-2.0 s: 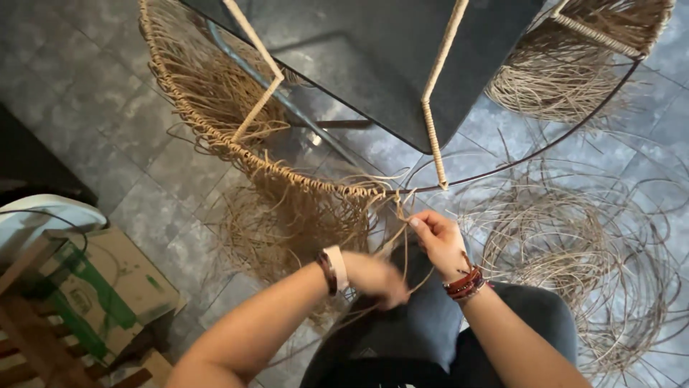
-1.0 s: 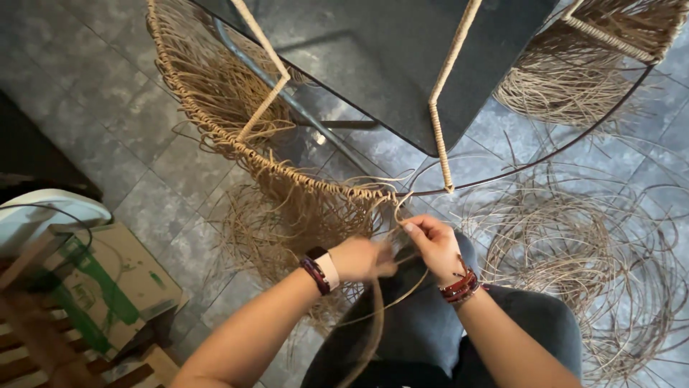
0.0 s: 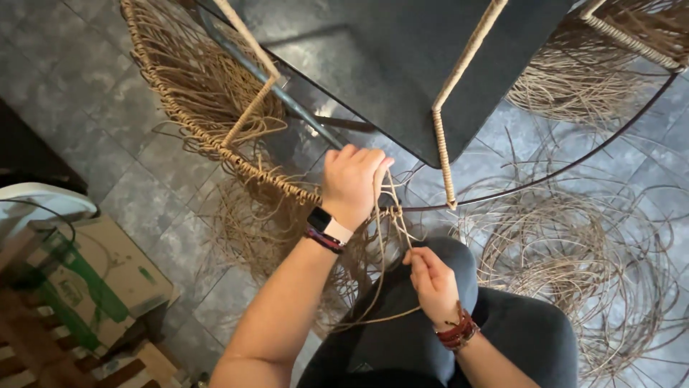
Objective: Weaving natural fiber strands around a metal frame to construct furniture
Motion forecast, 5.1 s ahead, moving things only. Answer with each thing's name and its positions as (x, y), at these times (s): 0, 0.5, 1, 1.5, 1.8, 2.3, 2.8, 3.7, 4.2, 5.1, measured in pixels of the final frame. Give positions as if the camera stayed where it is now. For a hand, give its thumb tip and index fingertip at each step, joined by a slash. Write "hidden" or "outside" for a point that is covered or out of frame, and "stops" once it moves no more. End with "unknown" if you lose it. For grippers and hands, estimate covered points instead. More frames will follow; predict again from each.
tan fiber strand: (401, 221) (402, 242) (380, 249) hidden hidden hidden hidden hidden hidden hidden
tan fiber strand: hidden hidden hidden hidden hidden (602, 325) outside outside outside outside
left hand: (392, 160)/(378, 174) (380, 230)/(392, 218) (373, 254)/(397, 226) (531, 311)/(552, 315) (603, 328)/(615, 328) (611, 351)/(608, 353) (617, 330)/(627, 347) outside outside (681, 358)/outside
right hand: (414, 257)/(406, 264) (409, 267)/(401, 275) (417, 279)/(409, 268) (529, 308)/(520, 293) (599, 331)/(599, 320) (608, 327)/(591, 330) outside outside outside outside

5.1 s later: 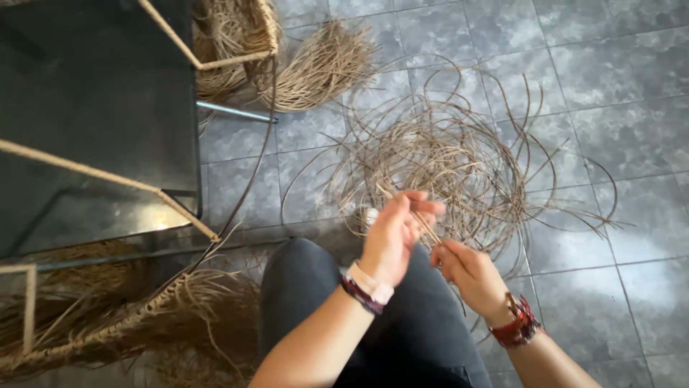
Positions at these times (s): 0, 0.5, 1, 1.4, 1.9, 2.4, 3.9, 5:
tan fiber strand: (431, 234) (416, 254) (383, 252) (368, 255) (365, 273) (339, 282) (295, 298) (269, 293)
left hand: (408, 201)/(422, 193) (403, 242)/(419, 253) (358, 240)/(380, 233) (337, 243)/(362, 232) (371, 297)/(349, 302) (283, 317)/(277, 327) (262, 324)/(264, 332) (213, 328)/(211, 342)
right hand: (440, 249)/(434, 265) (441, 231)/(424, 238) (406, 262)/(389, 270) (391, 265)/(375, 275) (390, 276)/(399, 290) (396, 278)/(405, 282) (331, 283)/(347, 280) (327, 270)/(338, 267)

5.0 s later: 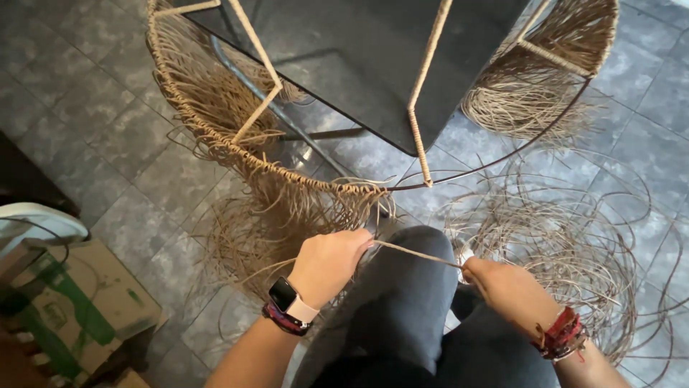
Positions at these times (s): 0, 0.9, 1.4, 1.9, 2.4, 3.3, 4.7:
tan fiber strand: (418, 254) (415, 212) (407, 201) (421, 210) (428, 212) (415, 232) (394, 241)
left hand: (373, 244)/(357, 251) (401, 215)/(402, 213) (411, 220)/(402, 216) (431, 253)/(427, 251) (430, 198)/(422, 192) (419, 239)/(417, 240) (396, 303)/(388, 310)
right hand: (467, 278)/(477, 283) (431, 178)/(426, 176) (411, 190)/(412, 187) (428, 237)/(413, 231) (438, 217)/(438, 206) (415, 221)/(417, 220) (404, 223)/(402, 227)

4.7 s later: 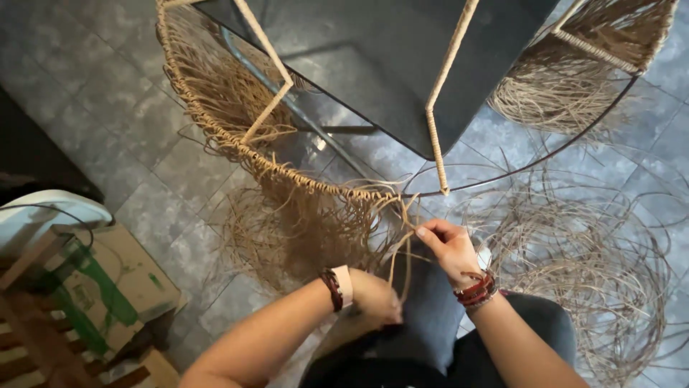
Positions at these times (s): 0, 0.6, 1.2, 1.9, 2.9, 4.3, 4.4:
tan fiber strand: (407, 250) (389, 255) (385, 244) (402, 232) (409, 214) (404, 227) (406, 220)
left hand: (407, 315)/(398, 320) (384, 297)/(375, 294) (400, 227)/(394, 227) (402, 243)/(396, 228) (397, 142)/(389, 155) (401, 241)/(397, 244) (402, 224)/(396, 235)
right hand: (418, 233)/(416, 236) (412, 237)/(409, 238) (407, 238)/(402, 239) (412, 240)/(403, 244) (421, 254)/(420, 258) (413, 207)/(409, 201) (412, 207)/(406, 198)

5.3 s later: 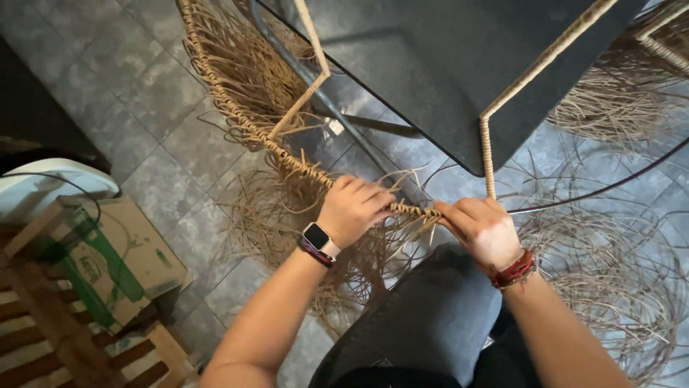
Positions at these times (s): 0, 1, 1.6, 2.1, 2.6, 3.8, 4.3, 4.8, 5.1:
tan fiber strand: hidden hidden hidden hidden (613, 322) outside outside outside outside
left hand: (397, 213)/(389, 196) (427, 224)/(422, 211) (576, 346)/(581, 343) (641, 361)/(643, 356) (612, 342)/(608, 347) outside outside outside outside
right hand: (440, 217)/(440, 209) (437, 217)/(446, 214) (568, 331)/(571, 316) (633, 359)/(635, 356) (627, 339)/(616, 330) outside outside outside outside

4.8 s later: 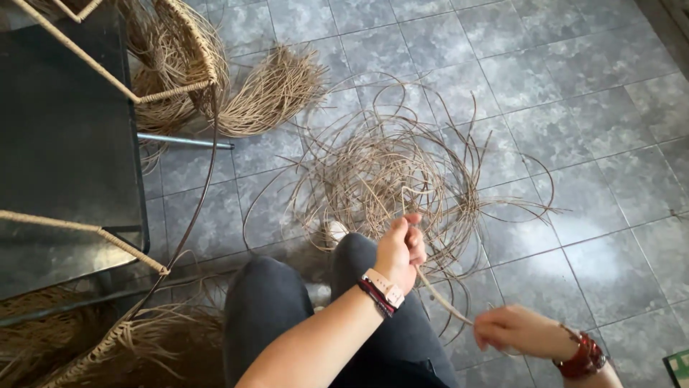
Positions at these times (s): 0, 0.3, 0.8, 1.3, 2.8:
tan fiber strand: (433, 291) (428, 256) (432, 282) (419, 263) (389, 259)
left hand: (406, 220)/(421, 221) (437, 269)/(455, 286) (419, 225)/(428, 237) (408, 226)/(426, 223) (367, 220)/(394, 237)
right hand: (475, 323)/(479, 339) (436, 220)/(422, 229) (463, 292)/(455, 305) (434, 265)/(435, 285) (410, 279)/(410, 300)

